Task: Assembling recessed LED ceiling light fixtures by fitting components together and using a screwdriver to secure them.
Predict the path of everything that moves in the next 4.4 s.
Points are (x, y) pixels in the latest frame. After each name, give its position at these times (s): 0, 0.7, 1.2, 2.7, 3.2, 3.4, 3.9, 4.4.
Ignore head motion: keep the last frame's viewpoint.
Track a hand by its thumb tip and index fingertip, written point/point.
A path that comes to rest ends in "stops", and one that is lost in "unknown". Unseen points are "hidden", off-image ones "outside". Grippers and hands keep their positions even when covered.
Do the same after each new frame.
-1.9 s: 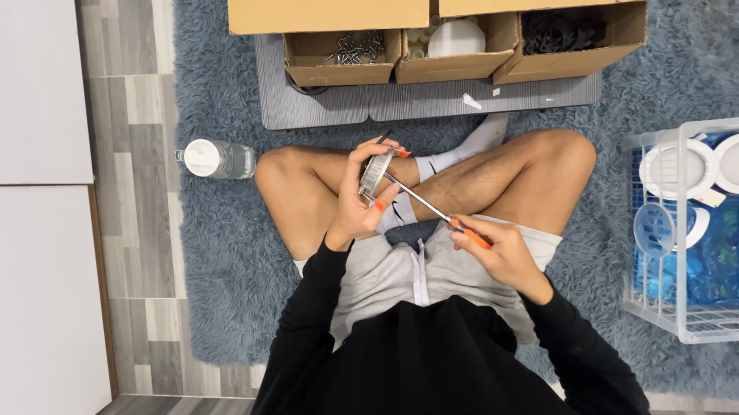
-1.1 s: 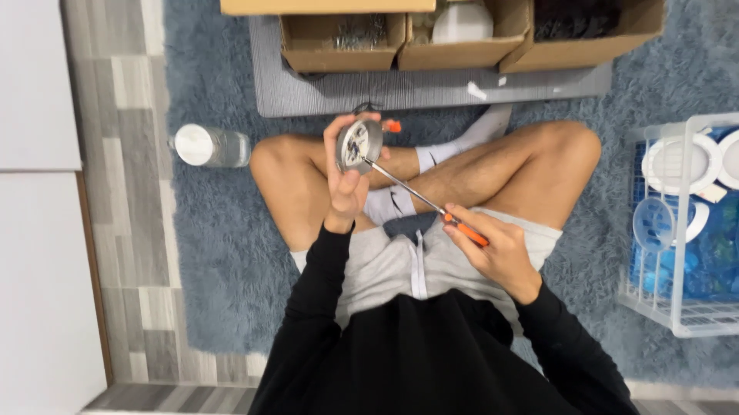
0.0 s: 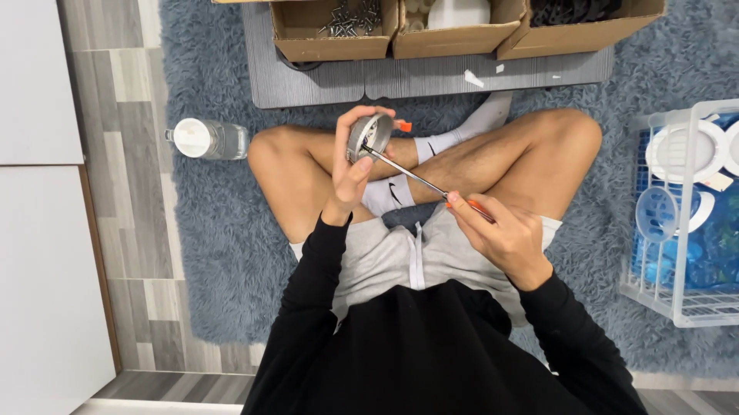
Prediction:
orange-handled screwdriver: (434, 188) (434, 198) (434, 195) (442, 187) (436, 193) (435, 195) (470, 176) (504, 162)
metal lamp housing with orange clips: (368, 137) (378, 143) (364, 146) (370, 147) (369, 149) (361, 143) (398, 172) (421, 183)
left hand: (367, 164)/(370, 107) (394, 165)/(390, 116) (348, 139)/(364, 120) (375, 140)/(385, 125) (370, 147)/(382, 127) (357, 138)/(365, 116) (393, 174)/(405, 144) (421, 202)/(413, 153)
right hand: (462, 200)/(451, 195) (447, 224)/(448, 205) (449, 213)/(448, 198) (455, 205)/(451, 189) (449, 214)/(445, 195) (448, 218)/(449, 188) (420, 220)/(454, 216) (439, 203)/(473, 206)

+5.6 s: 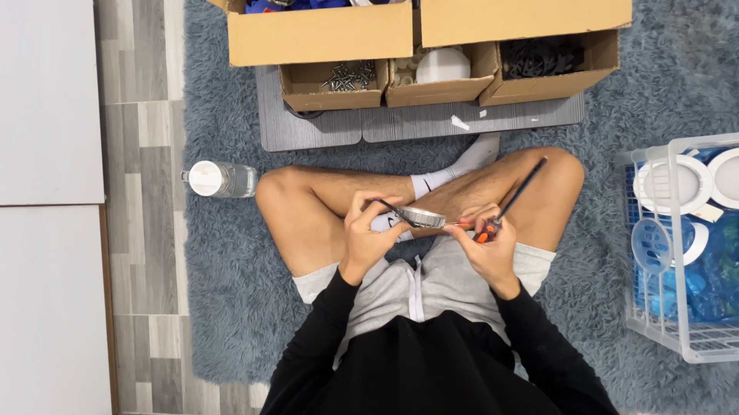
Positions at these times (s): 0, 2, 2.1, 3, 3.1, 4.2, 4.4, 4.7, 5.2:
orange-handled screwdriver: (510, 202) (522, 285) (522, 285) hidden hidden hidden hidden hidden hidden
metal lamp housing with orange clips: (421, 217) hidden outside stops
white lamp trim ring: (729, 179) outside (730, 170) outside (608, 227) (408, 189) (406, 189) (399, 188) (369, 189)
frosted diffuser disc: (732, 179) outside (733, 169) outside (609, 226) hidden hidden hidden (376, 194)
grey LED housing with white lead: hidden hidden hidden hidden hidden (425, 200) (425, 197) (420, 194) (417, 173)
left hand: (413, 221)/(400, 196) (270, 63)/(273, 68) (307, 109)/(310, 104) (437, 218)/(440, 213) (455, 237)/(454, 216) (425, 245)/(414, 173) (414, 233)/(414, 171) (410, 208)/(417, 169) (336, 194)/(363, 175)
right hand: (444, 225)/(476, 236) (708, 180)/(724, 185) (683, 170)/(701, 177) outside (646, 218)/(661, 220) (429, 221)/(421, 172) (421, 206)/(419, 169) (411, 203)/(414, 168) (415, 180)/(415, 150)

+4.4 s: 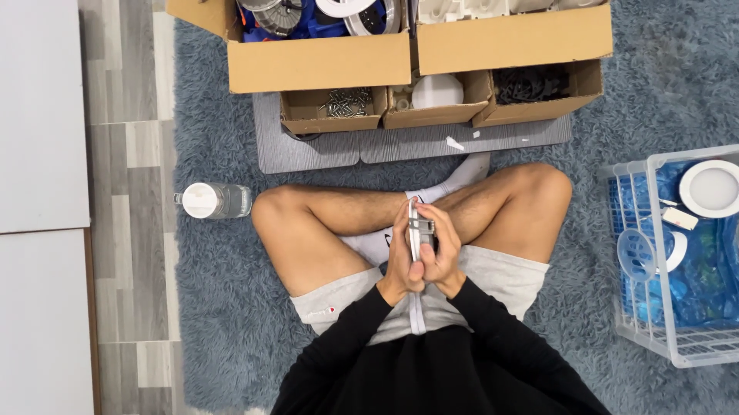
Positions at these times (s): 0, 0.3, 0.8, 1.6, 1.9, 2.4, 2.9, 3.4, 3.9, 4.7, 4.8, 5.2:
white lamp trim ring: (413, 237) (407, 236) (373, 227) (362, 226) (383, 221) (381, 223) (388, 218) (398, 222) (404, 225) (366, 159) (335, 110) (336, 45)
frosted diffuser disc: hidden hidden (375, 227) (363, 225) (387, 221) (449, 121) (437, 88) stops
grey LED housing with white lead: (426, 235) (421, 232) (418, 211) (394, 177) stops
left hand: (417, 271)/(414, 209) (412, 246)/(416, 206) (335, 228)/(360, 208) (329, 229)/(349, 213) (356, 226)/(369, 210) (354, 232)/(363, 206) (373, 237)/(375, 224) (366, 231)/(370, 227) (377, 236)/(373, 226) (348, 189)/(337, 179) (328, 135)/(323, 131) outside
right hand: (423, 245)/(418, 208) (413, 243)/(414, 207) (416, 219)/(414, 189) (393, 188)/(393, 178) (408, 221)/(408, 200) (478, 129)/(474, 131) (420, 215)/(414, 199) (426, 224)/(426, 215) (435, 224)/(435, 214) (494, 203)/(492, 197) (503, 202)/(503, 199) (501, 202)/(501, 198)

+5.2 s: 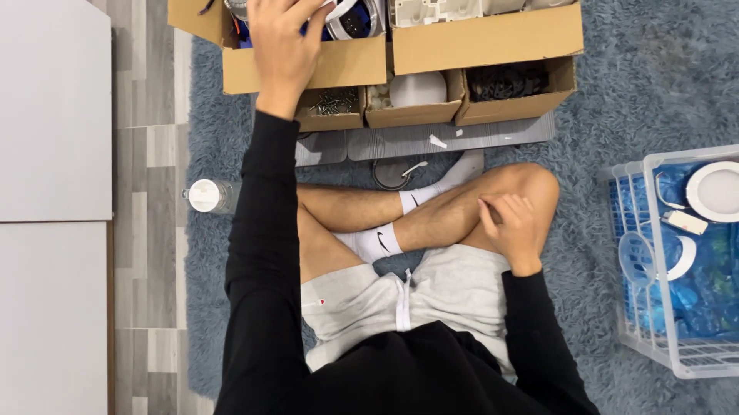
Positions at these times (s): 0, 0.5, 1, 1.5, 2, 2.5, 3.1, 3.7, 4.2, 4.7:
white lamp trim ring: (316, 55) outside stops
grey LED housing with white lead: (391, 173) (391, 173) (395, 172) (395, 173) (413, 214) (410, 224) (403, 232) (392, 203) outside outside
left hand: (329, 6)/outside (367, 45)/(365, 23) (407, 188)/(397, 159) (409, 187)/(392, 165) (403, 214)/(419, 182) (393, 213)/(394, 195) (358, 208)/(385, 204) (372, 198)/(371, 178) outside unknown
right hand: (482, 201)/(482, 198) (482, 201)/(481, 199) (475, 200)/(478, 201) (474, 199)/(476, 200) (442, 215)/(443, 197) (420, 232)/(424, 205) (448, 231)/(427, 216) (471, 221)/(459, 197) (559, 240)/(549, 227) (687, 205)/(694, 203)

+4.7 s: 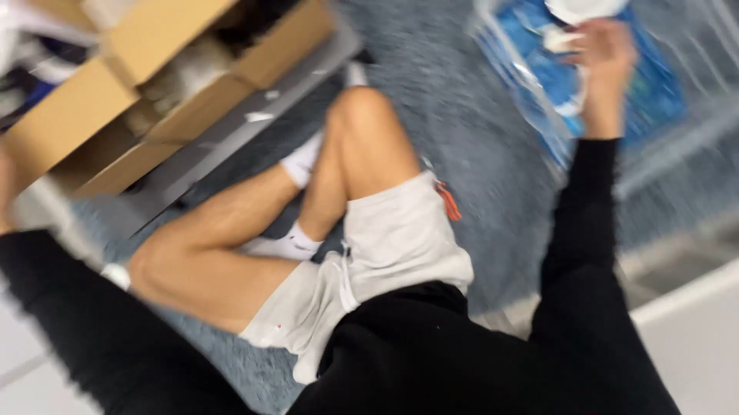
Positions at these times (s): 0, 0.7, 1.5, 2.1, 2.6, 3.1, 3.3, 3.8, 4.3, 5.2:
white lamp trim ring: (587, 5) (583, 1) (297, 282) (231, 287) (246, 267) (257, 265) (257, 265) (254, 264) (255, 262) (240, 257)
frosted diffuser disc: (588, 11) outside (307, 275) hidden hidden hidden hidden hidden hidden hidden
grey LED housing with white lead: hidden hidden hidden (295, 245) (296, 238) (305, 238) (305, 238) (299, 233) (302, 234) (288, 226)
right hand: (586, 35)/(591, 28) outside (334, 212)/(329, 219) (304, 249)/(288, 210) (297, 255)/(278, 210) (310, 257)/(295, 209) (310, 258)/(292, 212) (304, 239)/(290, 209) (306, 255)/(292, 212) (294, 242)/(282, 200)

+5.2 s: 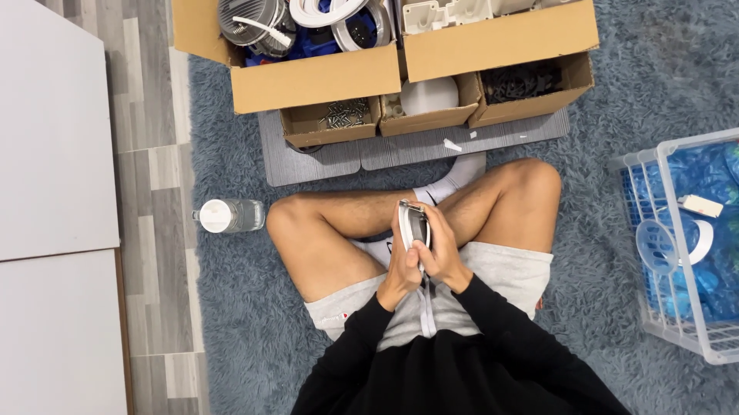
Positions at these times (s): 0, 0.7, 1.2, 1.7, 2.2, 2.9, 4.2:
white lamp trim ring: (405, 231) (400, 225) (392, 223) (390, 223) (376, 222) (383, 217) hidden
frosted diffuser disc: hidden hidden hidden (392, 223) (377, 221) (433, 150) (414, 102)
grey LED housing with white lead: (418, 227) (414, 225) (405, 222) (416, 197) (399, 181) (386, 176) (384, 177)
left hand: (415, 248)/(400, 202) (391, 222)/(413, 206) (399, 234)/(388, 193) (369, 225)/(382, 208) (355, 229)/(360, 215) (365, 229)/(373, 215) unknown
right hand: (415, 243)/(415, 204) (406, 245)/(410, 198) (400, 237)/(401, 195) (408, 198)/(415, 177) (392, 171)/(409, 170) (456, 158)/(451, 153) (378, 180)/(387, 167)

